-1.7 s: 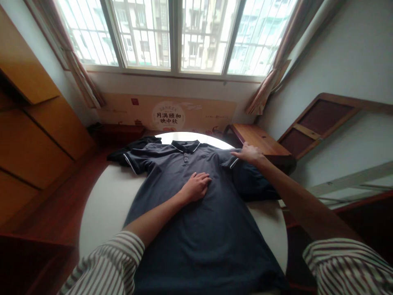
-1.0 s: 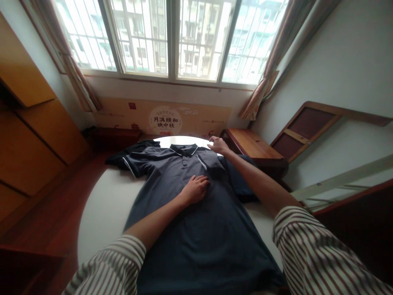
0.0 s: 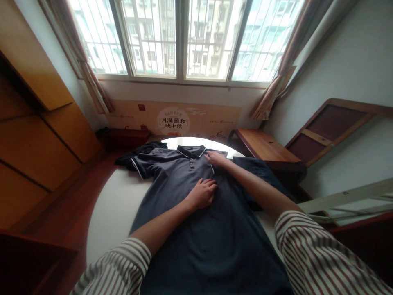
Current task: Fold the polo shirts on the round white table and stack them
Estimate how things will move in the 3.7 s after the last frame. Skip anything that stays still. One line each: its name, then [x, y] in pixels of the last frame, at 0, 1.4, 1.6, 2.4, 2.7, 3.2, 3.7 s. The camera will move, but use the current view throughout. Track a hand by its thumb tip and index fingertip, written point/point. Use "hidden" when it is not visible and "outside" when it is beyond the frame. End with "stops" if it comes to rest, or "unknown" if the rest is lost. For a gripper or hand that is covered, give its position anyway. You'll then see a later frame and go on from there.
gray polo shirt with white trim: [200, 209] hidden [196, 208] [194, 206] [193, 204] [193, 207] [196, 211]
right hand: [206, 156]/[207, 152] outside outside outside outside outside outside

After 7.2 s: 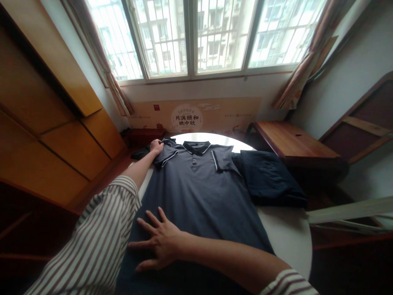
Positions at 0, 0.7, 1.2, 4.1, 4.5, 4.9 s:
gray polo shirt with white trim: [195, 198] [194, 199] [195, 200] [188, 205] [195, 178] [198, 176]
left hand: [163, 145]/[162, 144] [181, 158]/[175, 152] [181, 157]/[176, 150] [97, 193]/[103, 188] [153, 143]/[152, 145] [164, 143]/[164, 141]
right hand: [137, 277]/[128, 246] [136, 290]/[124, 256] outside/[119, 274] [305, 212]/[293, 204] [246, 150]/[248, 154] [238, 148]/[240, 148]

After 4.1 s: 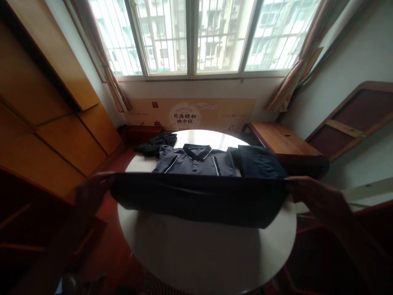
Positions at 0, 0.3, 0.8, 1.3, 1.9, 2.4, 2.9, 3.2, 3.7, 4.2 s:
gray polo shirt with white trim: [196, 187] [198, 169] [199, 168] [198, 168] [194, 185] [191, 214] [194, 213] [195, 213] [194, 210] [193, 209]
left hand: [111, 178]/[115, 175] [159, 136]/[158, 138] [169, 137]/[169, 135] [160, 192]/[165, 188] [143, 207]/[157, 204] [158, 189]/[161, 190] [163, 171]/[160, 172] [162, 166]/[159, 167] [168, 166]/[168, 168] [171, 177]/[175, 169]
right hand: [291, 187]/[283, 184] [244, 144]/[245, 148] [236, 143]/[237, 144] [239, 201]/[231, 196] [253, 220]/[237, 214] [227, 190]/[221, 188] [229, 178]/[228, 178] [232, 174]/[231, 175] [222, 175]/[219, 172] [213, 187]/[216, 174]

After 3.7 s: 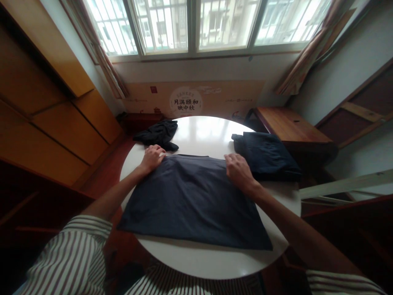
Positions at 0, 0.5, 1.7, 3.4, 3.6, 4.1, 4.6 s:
gray polo shirt with white trim: [195, 198] [195, 197] [194, 196] [231, 197] stops
left hand: [169, 155]/[169, 157] [172, 166]/[176, 158] [174, 166]/[176, 157] [256, 209]/[258, 190] [221, 173]/[225, 166] [202, 157]/[199, 149] [213, 240]/[213, 221]
right hand: [226, 163]/[222, 160] [215, 176]/[219, 163] [209, 170]/[211, 159] [243, 175]/[237, 167] [244, 190]/[249, 169] [257, 214]/[261, 181] [266, 214]/[261, 184]

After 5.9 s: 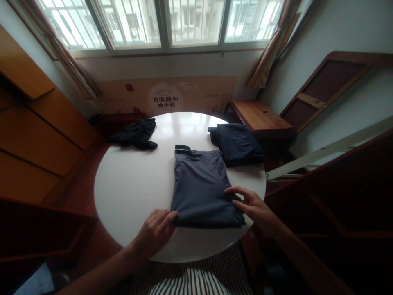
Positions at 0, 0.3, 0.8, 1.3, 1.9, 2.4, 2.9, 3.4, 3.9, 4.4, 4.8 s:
left hand: [171, 221]/[178, 217] [178, 224]/[182, 221] [208, 228]/[219, 211] [197, 237]/[205, 206] [191, 198]/[189, 177] [198, 163]/[203, 161] [218, 156]/[215, 158] [207, 157]/[206, 148] [210, 161]/[212, 153] [205, 161]/[210, 156] [202, 154]/[203, 152]
right hand: [228, 201]/[224, 193] [227, 182]/[226, 181] [212, 157]/[208, 156] [176, 167]/[170, 161] [180, 156]/[177, 150] [216, 165]/[220, 166] [226, 207]/[221, 197] [209, 199]/[210, 198] [218, 192]/[227, 176] [223, 209]/[221, 193] [225, 214]/[222, 209]

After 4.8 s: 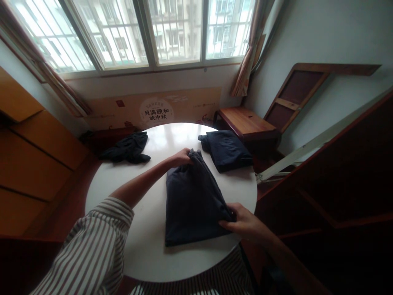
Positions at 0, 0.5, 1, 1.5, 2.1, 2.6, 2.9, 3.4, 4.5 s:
gray polo shirt with white trim: [194, 201] [204, 144] [190, 181] [190, 180] [191, 180] [192, 184] stops
left hand: [194, 162]/[194, 160] [166, 134]/[167, 135] [155, 187]/[164, 185] [164, 187]/[169, 184] [162, 183]/[163, 184] [161, 167]/[161, 167] [185, 160]/[188, 155] [186, 156]/[187, 152] [181, 163]/[190, 160]
right hand: [220, 220]/[218, 215] [227, 179]/[213, 173] [206, 217]/[193, 213] [193, 215]/[198, 210] [193, 221]/[200, 222] [195, 194]/[187, 182] [188, 194]/[183, 182] [184, 212]/[177, 198] [193, 178]/[190, 164]

